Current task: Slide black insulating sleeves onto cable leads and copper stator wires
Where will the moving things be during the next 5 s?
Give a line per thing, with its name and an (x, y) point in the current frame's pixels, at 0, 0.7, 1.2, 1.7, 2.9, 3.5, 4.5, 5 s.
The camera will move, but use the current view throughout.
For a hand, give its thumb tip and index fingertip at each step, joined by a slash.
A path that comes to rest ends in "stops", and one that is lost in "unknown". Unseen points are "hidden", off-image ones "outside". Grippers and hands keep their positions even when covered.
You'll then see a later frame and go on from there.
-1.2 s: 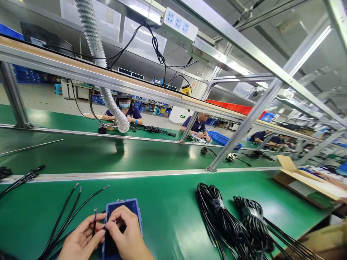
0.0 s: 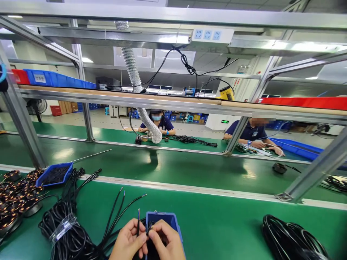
bunch of black cable leads: (142, 228) (141, 232) (141, 234) (144, 241) (147, 244) (147, 242) hidden hidden
right hand: (149, 231)/(148, 238) (156, 232)/(155, 233) (160, 224)/(155, 227) (156, 226)/(155, 238) (155, 229)/(152, 238) (157, 230)/(151, 225) (155, 241)/(151, 233) (147, 241)/(149, 234)

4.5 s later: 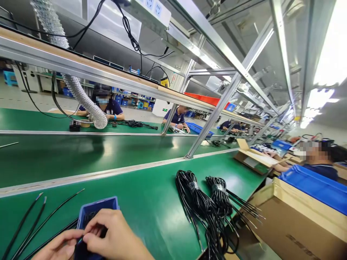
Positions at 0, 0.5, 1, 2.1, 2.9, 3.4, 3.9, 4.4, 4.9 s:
bunch of three black cable leads: hidden hidden hidden (35, 226) (73, 223) (54, 220) (66, 227) (63, 232) (66, 234)
right hand: (83, 242)/(78, 237) (65, 254)/(74, 241) (65, 250)/(71, 241) unknown

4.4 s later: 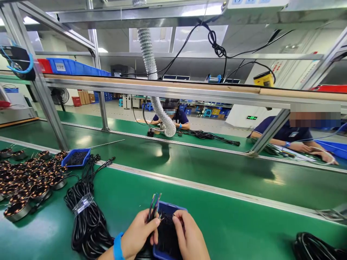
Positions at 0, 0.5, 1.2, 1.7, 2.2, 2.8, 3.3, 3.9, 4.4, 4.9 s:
bunch of three black cable leads: (152, 212) (154, 214) (158, 218) (158, 219) (157, 218) (156, 218) (158, 220) (159, 220) (156, 218) (153, 211)
left hand: (163, 216)/(160, 221) (162, 220)/(161, 224) (168, 227)/(161, 230) (168, 227)/(161, 230) (165, 225)/(160, 229) (165, 225)/(160, 228) (167, 229)/(160, 232) (167, 233)/(161, 232) (166, 236)/(158, 228) (162, 222)/(160, 225)
right hand: (174, 217)/(172, 222) (170, 220)/(168, 225) (170, 220)/(168, 220) (170, 221)/(170, 221) (168, 222)/(168, 223) (175, 224)/(166, 221) (175, 226)/(165, 223) (173, 232)/(161, 230) (167, 231)/(163, 228) (169, 229)/(164, 230)

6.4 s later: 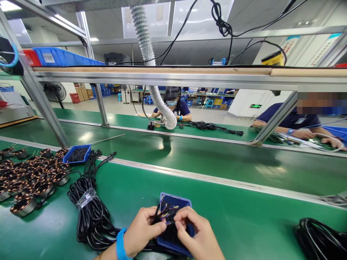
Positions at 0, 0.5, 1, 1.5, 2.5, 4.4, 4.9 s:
right hand: (177, 220)/(176, 225) (171, 217)/(171, 219) (175, 212)/(175, 212) (172, 213)/(170, 213) (177, 219)/(166, 212) unknown

